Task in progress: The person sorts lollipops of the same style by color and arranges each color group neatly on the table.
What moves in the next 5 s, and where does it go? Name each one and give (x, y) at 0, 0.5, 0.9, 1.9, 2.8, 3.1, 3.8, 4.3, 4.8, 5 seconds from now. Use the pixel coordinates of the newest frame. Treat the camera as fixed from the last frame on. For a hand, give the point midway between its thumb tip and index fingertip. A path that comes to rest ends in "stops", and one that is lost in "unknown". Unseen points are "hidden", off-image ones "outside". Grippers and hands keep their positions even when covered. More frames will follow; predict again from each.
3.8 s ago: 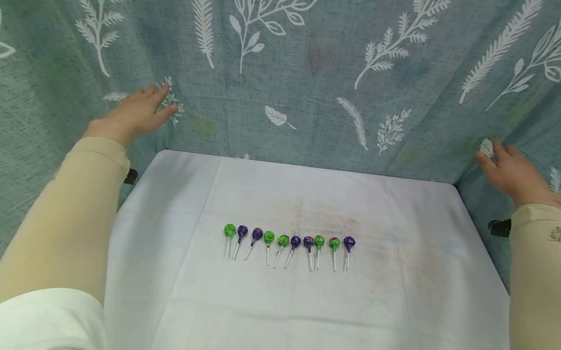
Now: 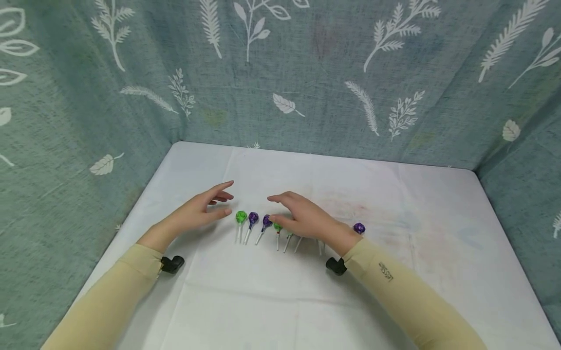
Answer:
green lollipop: (241, 220) (241, 220) (241, 220) (241, 220) (241, 220) (239, 218) (238, 198) (250, 178) (260, 172) (264, 170)
left hand: (222, 196) (227, 201) (229, 205) (231, 215) (232, 216) (230, 215) (228, 196) (240, 176) (252, 168) (256, 166)
right hand: (259, 208) (250, 214) (251, 216) (266, 223) stops

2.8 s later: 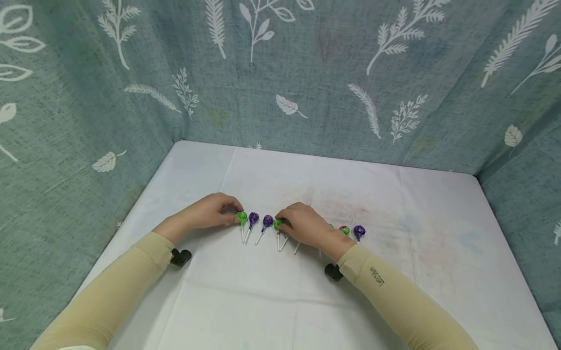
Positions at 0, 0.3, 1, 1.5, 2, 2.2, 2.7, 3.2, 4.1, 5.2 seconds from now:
green lollipop: (242, 220) (240, 218) (239, 197) (252, 178) (262, 172) (266, 170) (271, 169) stops
green lollipop: (277, 227) (277, 226) (277, 228) (277, 227) (279, 228) (278, 228) (279, 228) (279, 228) (279, 226) (288, 202)
left hand: (232, 216) (231, 214) (230, 196) (242, 176) (254, 169) (257, 166) (264, 165) stops
right hand: (267, 223) (267, 223) (267, 223) (267, 223) (268, 223) (267, 223) (268, 223) (267, 223) (267, 221) (276, 199)

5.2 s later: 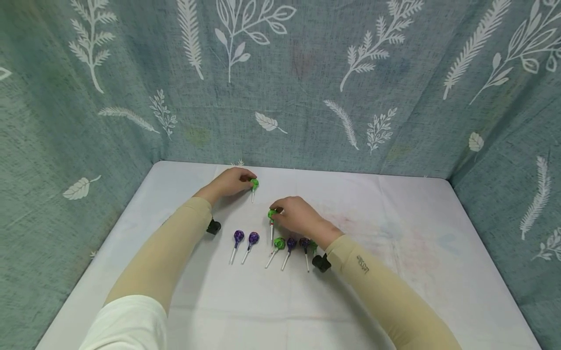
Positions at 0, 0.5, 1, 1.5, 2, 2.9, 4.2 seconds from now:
green lollipop: (272, 216) (276, 207) (280, 199) (279, 193) (276, 190) stops
right hand: (260, 213) (266, 203) (268, 195) (267, 189) (265, 186) (262, 183) (260, 182)

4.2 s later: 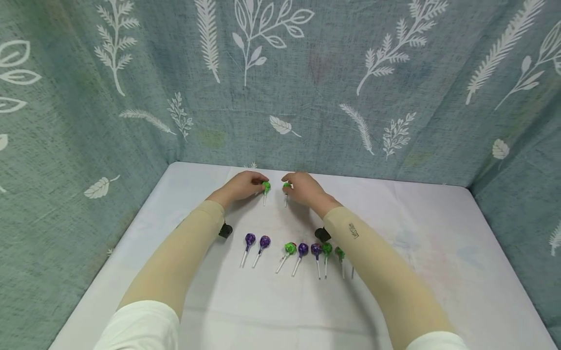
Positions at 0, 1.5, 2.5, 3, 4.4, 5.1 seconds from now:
green lollipop: (289, 251) (289, 251) (289, 251) (291, 249) (298, 219) (302, 197)
left hand: (257, 184) (264, 196) (283, 230) (285, 246) (292, 217) (294, 194)
right hand: (272, 185) (317, 213) (322, 238) (317, 244) stops

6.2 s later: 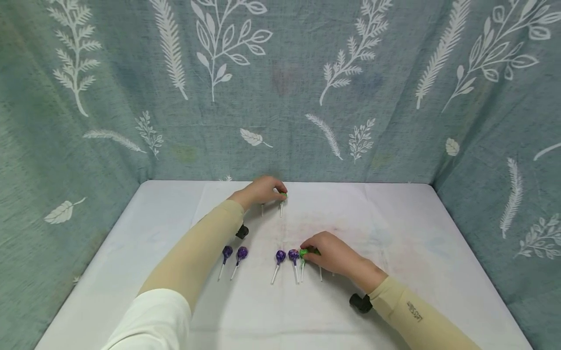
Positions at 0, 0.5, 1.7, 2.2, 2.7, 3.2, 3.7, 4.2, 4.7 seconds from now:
green lollipop: (303, 256) (303, 256) (304, 211) (302, 205) (300, 202) stops
right hand: (291, 253) (290, 251) (291, 208) (289, 203) (287, 198) (285, 198) (284, 198) (288, 198) (293, 204)

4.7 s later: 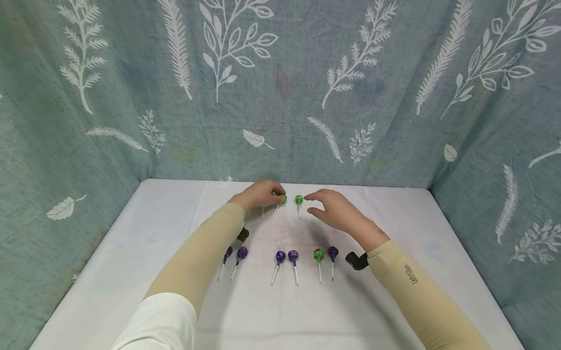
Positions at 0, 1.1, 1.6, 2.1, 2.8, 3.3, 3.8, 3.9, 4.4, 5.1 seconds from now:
green lollipop: (318, 257) (318, 257) (318, 257) (319, 256) (319, 257) (320, 241) (323, 229) (324, 228) (323, 223) (323, 218)
right hand: (295, 204) (323, 241) (312, 247) (307, 251) (306, 252) (308, 238) (310, 225) (310, 223) (310, 218) (311, 212)

